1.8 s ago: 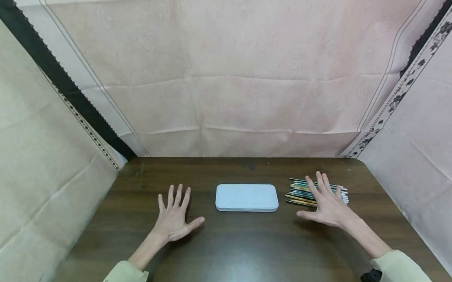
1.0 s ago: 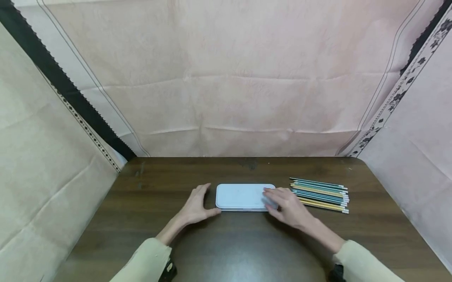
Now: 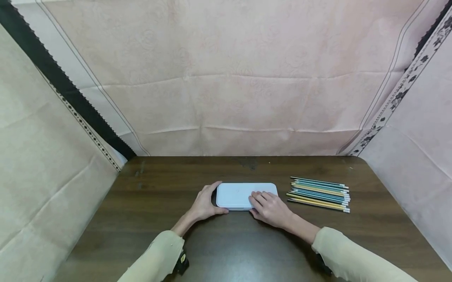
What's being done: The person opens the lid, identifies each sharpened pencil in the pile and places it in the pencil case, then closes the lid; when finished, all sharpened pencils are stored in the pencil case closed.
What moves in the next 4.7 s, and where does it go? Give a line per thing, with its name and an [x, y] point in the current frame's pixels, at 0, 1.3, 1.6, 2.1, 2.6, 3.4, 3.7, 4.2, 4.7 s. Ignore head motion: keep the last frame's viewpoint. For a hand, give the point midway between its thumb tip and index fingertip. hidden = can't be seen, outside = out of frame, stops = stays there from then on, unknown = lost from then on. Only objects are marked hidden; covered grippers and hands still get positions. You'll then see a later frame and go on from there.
light blue pencil case with hinged lid: [247, 196] [246, 191] [247, 188] stops
right hand: [247, 204] [269, 176] [270, 168] [271, 162] [272, 161] [305, 186] [327, 201] [332, 206] [331, 207]

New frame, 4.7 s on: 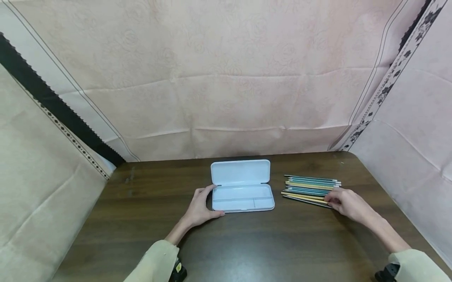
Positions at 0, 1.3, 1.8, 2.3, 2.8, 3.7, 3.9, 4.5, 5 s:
sharpened yellow pencil: [311, 198] [297, 195] [279, 193] [266, 193] [252, 194] [242, 196] stops
right hand: [325, 204] [305, 197] [290, 196] [276, 195] [262, 195] [251, 196] [251, 197] [267, 189] [311, 193]

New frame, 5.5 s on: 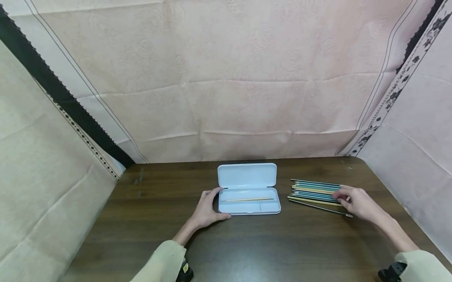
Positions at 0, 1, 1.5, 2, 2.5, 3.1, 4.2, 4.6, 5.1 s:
sharpened teal pencil: [319, 197] [319, 197] [319, 198] [318, 197] [314, 195] [305, 193] [274, 195] [264, 196] [254, 198]
right hand: [334, 200] [334, 200] [333, 201] [333, 201] [328, 199] [319, 197] [288, 196] [278, 197] [269, 197]

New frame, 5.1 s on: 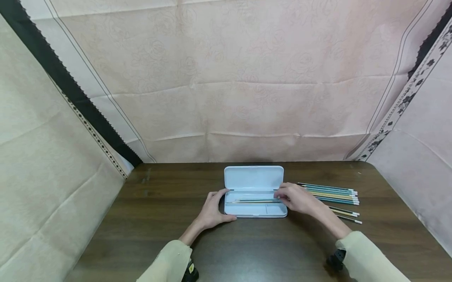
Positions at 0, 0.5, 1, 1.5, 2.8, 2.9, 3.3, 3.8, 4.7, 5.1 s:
right hand: [275, 200] [270, 201] [269, 202] [292, 195] [336, 202] [337, 202] [341, 203] stops

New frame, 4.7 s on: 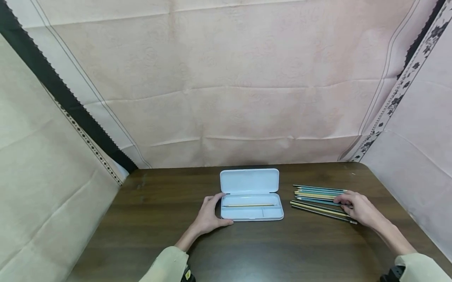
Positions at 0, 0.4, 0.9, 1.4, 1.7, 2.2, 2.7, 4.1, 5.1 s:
sharpened teal pencil: [323, 201] [323, 201] [323, 201] [322, 199] [319, 198] [313, 198] [301, 198] [269, 200] [254, 203]
right hand: [336, 205] [338, 205] [338, 204] [335, 202] [332, 202] [324, 201] [314, 201] [281, 201] [266, 203]

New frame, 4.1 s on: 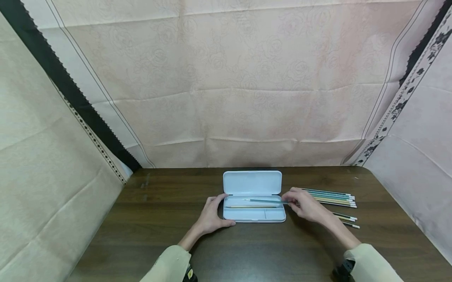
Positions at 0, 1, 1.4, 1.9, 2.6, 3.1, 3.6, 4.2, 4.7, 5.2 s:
sharpened teal pencil: [272, 201] [257, 205] [254, 205] [254, 205] [253, 199] stops
right hand: [284, 203] [269, 205] [266, 205] [263, 207] [303, 197] [331, 201] [342, 203] stops

